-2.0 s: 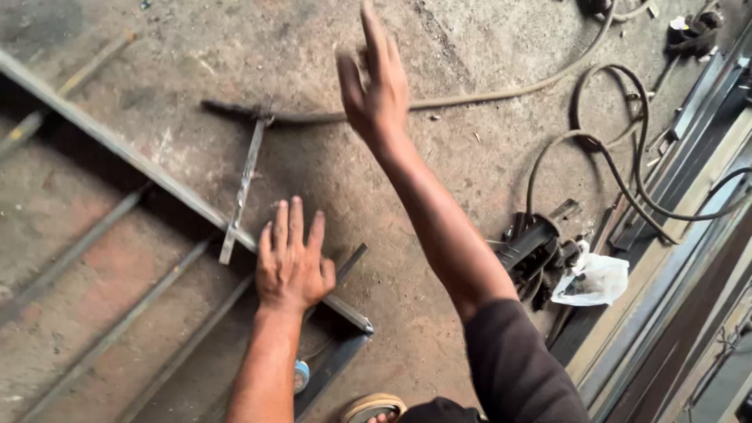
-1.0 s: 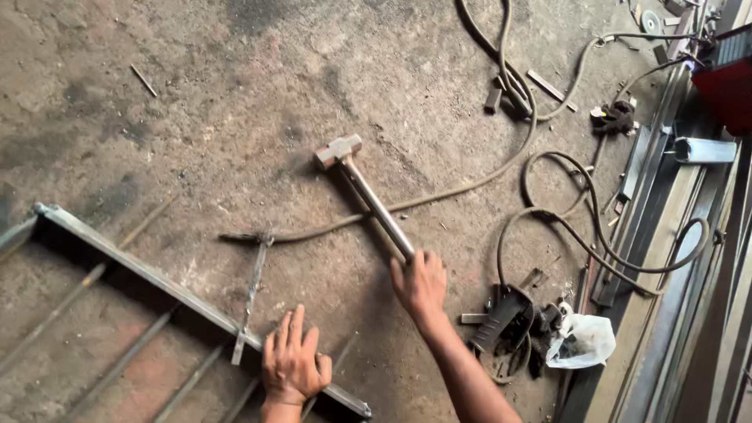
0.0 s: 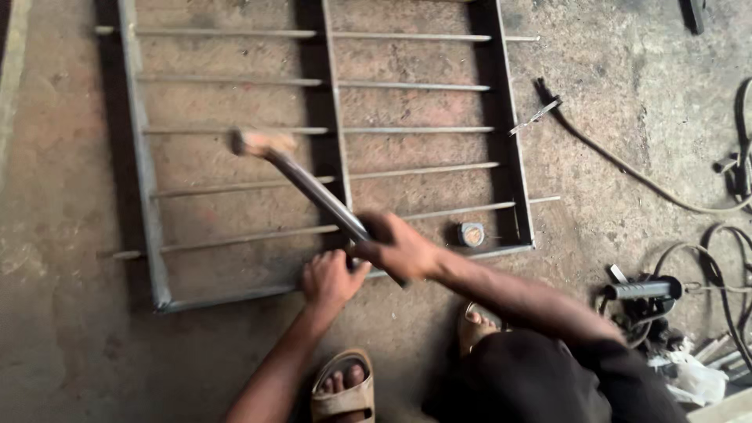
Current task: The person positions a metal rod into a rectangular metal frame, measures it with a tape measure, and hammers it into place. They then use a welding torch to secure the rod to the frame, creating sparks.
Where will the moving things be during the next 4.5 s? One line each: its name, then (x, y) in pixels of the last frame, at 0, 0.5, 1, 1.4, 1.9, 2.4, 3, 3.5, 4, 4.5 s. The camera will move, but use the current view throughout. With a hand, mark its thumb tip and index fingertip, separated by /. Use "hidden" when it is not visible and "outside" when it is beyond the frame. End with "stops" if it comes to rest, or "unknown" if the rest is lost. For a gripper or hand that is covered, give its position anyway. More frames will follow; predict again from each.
small sledgehammer with metal handle: (308, 188) (319, 116) (337, 114) (359, 213) (394, 246) (446, 310) (449, 297) stops
blue tape measure: (471, 234) (471, 234) (471, 234) (471, 234) (471, 234) (471, 234) (470, 234) (412, 281) (465, 230) (458, 225)
left hand: (364, 263)/(343, 255) (358, 264)/(346, 269) (364, 266)/(346, 268) (364, 260)/(347, 261) (364, 259)/(352, 258) (305, 253)/(310, 248) (367, 284)/(369, 277) (410, 281)/(412, 273) (231, 282)/(242, 286) (244, 274)/(253, 276)
right hand: (352, 250)/(344, 232) (322, 161)/(332, 156) (348, 159)/(356, 154) (391, 269)/(395, 247) (419, 292)/(420, 280) (493, 341)/(485, 316) (462, 241)/(458, 222) (409, 300)/(400, 250) (469, 229)/(472, 227) (455, 227)/(461, 224)

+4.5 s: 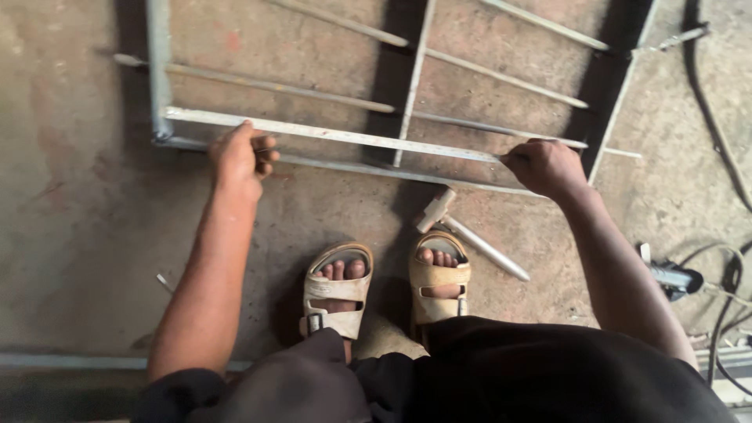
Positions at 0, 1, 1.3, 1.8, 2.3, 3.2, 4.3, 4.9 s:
small sledgehammer with metal handle: (470, 236) (470, 236) (470, 236) (470, 236) (469, 226) (435, 232) (340, 222) (371, 130)
blue tape measure: (525, 162) (428, 189) (302, 136) (301, 122) (300, 119) (172, 111) (156, 98) (138, 92)
left hand: (247, 122)/(256, 129) (424, 202)/(437, 151) (314, 150)/(322, 125) (313, 123)/(313, 120) (310, 123)/(311, 119) (191, 106)/(189, 104) (167, 89)/(165, 92) (145, 81)/(148, 93)
right hand: (504, 159)/(510, 159) (434, 162)/(414, 159) (481, 149)/(477, 155) (490, 153)/(479, 157) (442, 223)/(460, 214) (429, 253)/(423, 230) (327, 224)/(327, 204) (360, 154)/(354, 121)

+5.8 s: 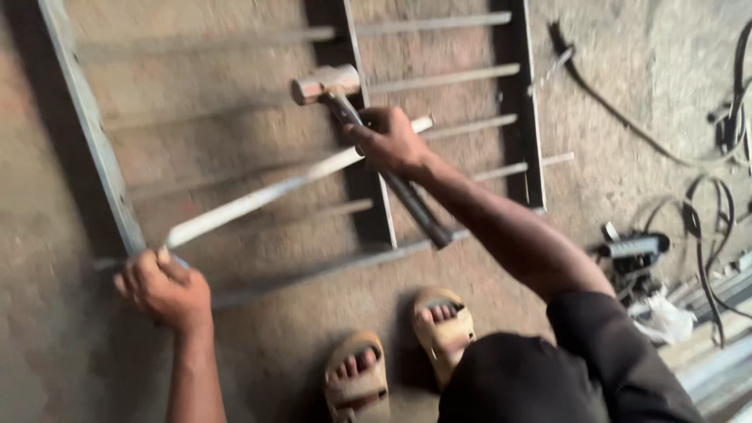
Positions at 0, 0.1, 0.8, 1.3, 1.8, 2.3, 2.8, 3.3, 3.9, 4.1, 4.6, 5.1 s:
small sledgehammer with metal handle: (374, 147) (375, 180) (442, 299) (458, 281) (456, 246) (438, 258) (445, 252) (423, 272) (319, 98) (332, 124) (372, 120) (497, 274)
blue tape measure: (167, 268) (163, 265) (153, 264) (269, 228) (264, 230) (266, 231) (267, 229) (269, 235) (271, 235) (270, 234) (270, 234) (249, 236)
left hand: (159, 257)/(157, 259) (158, 253)/(159, 259) (178, 256)/(172, 248) (288, 224)/(281, 218) (282, 226)/(276, 224) (283, 227)/(276, 224) (285, 225)/(277, 222) (287, 229)/(280, 226) (289, 224)/(281, 224) (289, 226)/(282, 227) (287, 227)/(280, 228) (270, 232)/(267, 229)
right hand: (346, 128)/(347, 131) (363, 180)/(359, 172) (450, 317)/(436, 296) (458, 290)/(451, 271) (450, 245)/(454, 225) (430, 257)/(429, 239) (440, 246)/(436, 234) (418, 276)/(399, 256) (296, 69)/(299, 70) (310, 111)/(309, 108) (350, 92)/(347, 85) (497, 281)/(490, 265)

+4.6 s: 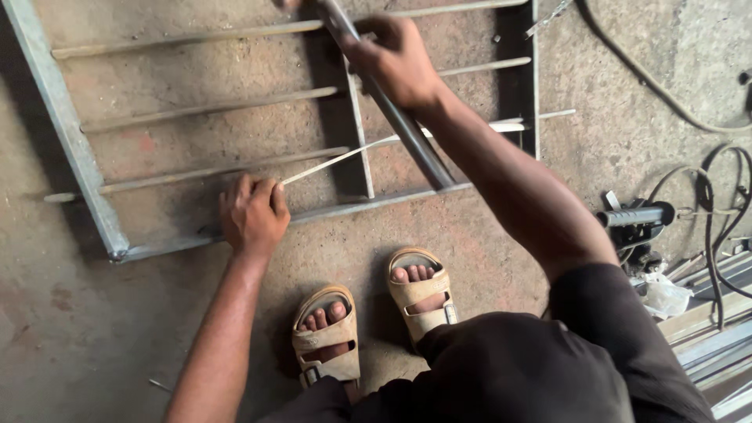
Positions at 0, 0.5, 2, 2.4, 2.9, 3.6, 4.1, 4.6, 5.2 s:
small sledgehammer with metal handle: (374, 80) (493, 257) (442, 236) (392, 252) (399, 238) (399, 239) (467, 253) (497, 257) (497, 257)
blue tape measure: (262, 194) (240, 194) (261, 187) (260, 182) (263, 184) (258, 183) (241, 203) (365, 237) (482, 170)
left hand: (279, 188)/(273, 188) (262, 192)/(259, 189) (280, 182)/(273, 180) (278, 179)/(275, 177) (279, 181)/(275, 179) (278, 180)/(272, 177) (267, 199)/(259, 197) (366, 206)/(369, 211) (309, 189)/(335, 191)
right hand: (351, 47)/(350, 38) (491, 265)/(487, 248) (429, 232)/(427, 218) (388, 254)/(375, 242) (391, 238)/(383, 228) (393, 240)/(385, 230) (470, 271)/(470, 248) (403, 263)/(404, 208) (474, 179)/(460, 168)

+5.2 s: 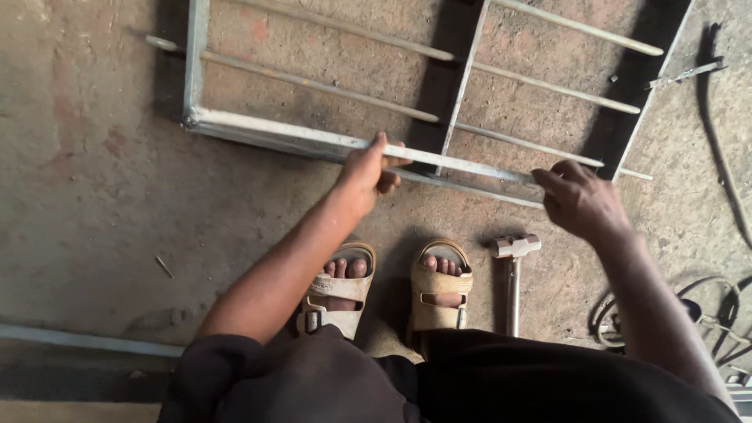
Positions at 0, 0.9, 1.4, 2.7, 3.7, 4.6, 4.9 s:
small sledgehammer with metal handle: (515, 280) (515, 280) (515, 280) (520, 278) (507, 150) (523, 58) (486, 117)
blue tape measure: (556, 184) (547, 191) (447, 220) (344, 139) (347, 139) (344, 135) (345, 133)
left hand: (380, 136)/(401, 151) (370, 129)/(386, 136) (450, 197)/(457, 197) (369, 138)/(362, 142) (364, 137)/(359, 138) stops
right hand: (541, 192)/(531, 177) (538, 183)/(525, 182) (444, 230)/(445, 201) (517, 288)/(520, 292) (511, 119)/(488, 134) (550, 10)/(519, 29) (502, 89)/(477, 102)

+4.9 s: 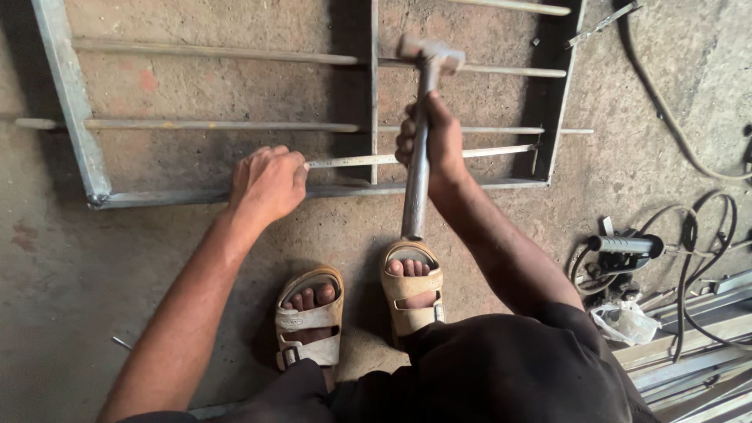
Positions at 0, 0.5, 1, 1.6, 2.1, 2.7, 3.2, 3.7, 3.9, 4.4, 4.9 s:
small sledgehammer with metal handle: (423, 129) (416, 155) (418, 165) (458, 168) (473, 265) (473, 252) stops
blue tape measure: (283, 170) (286, 155) (286, 154) (284, 153) (300, 168) (428, 194) (482, 163) (470, 163) (471, 164) (384, 215) (281, 177)
left hand: (302, 167)/(298, 169) (304, 156)/(301, 155) (302, 154)/(299, 153) (303, 152)/(297, 152) (327, 167)/(318, 168) (329, 161)/(348, 167) (294, 148)/(309, 156) (283, 150)/(299, 159) (284, 149)/(298, 159) (387, 197)/(390, 208) (319, 182)/(309, 173)
right hand: (434, 94)/(411, 112) (426, 119)/(406, 138) (424, 129)/(406, 150) (461, 133)/(442, 155) (463, 286)/(466, 278) (422, 207)/(420, 177) (471, 166)/(461, 158) (461, 163)/(454, 155) (461, 162)/(453, 155) (398, 215)/(397, 198) (441, 154)/(443, 152)

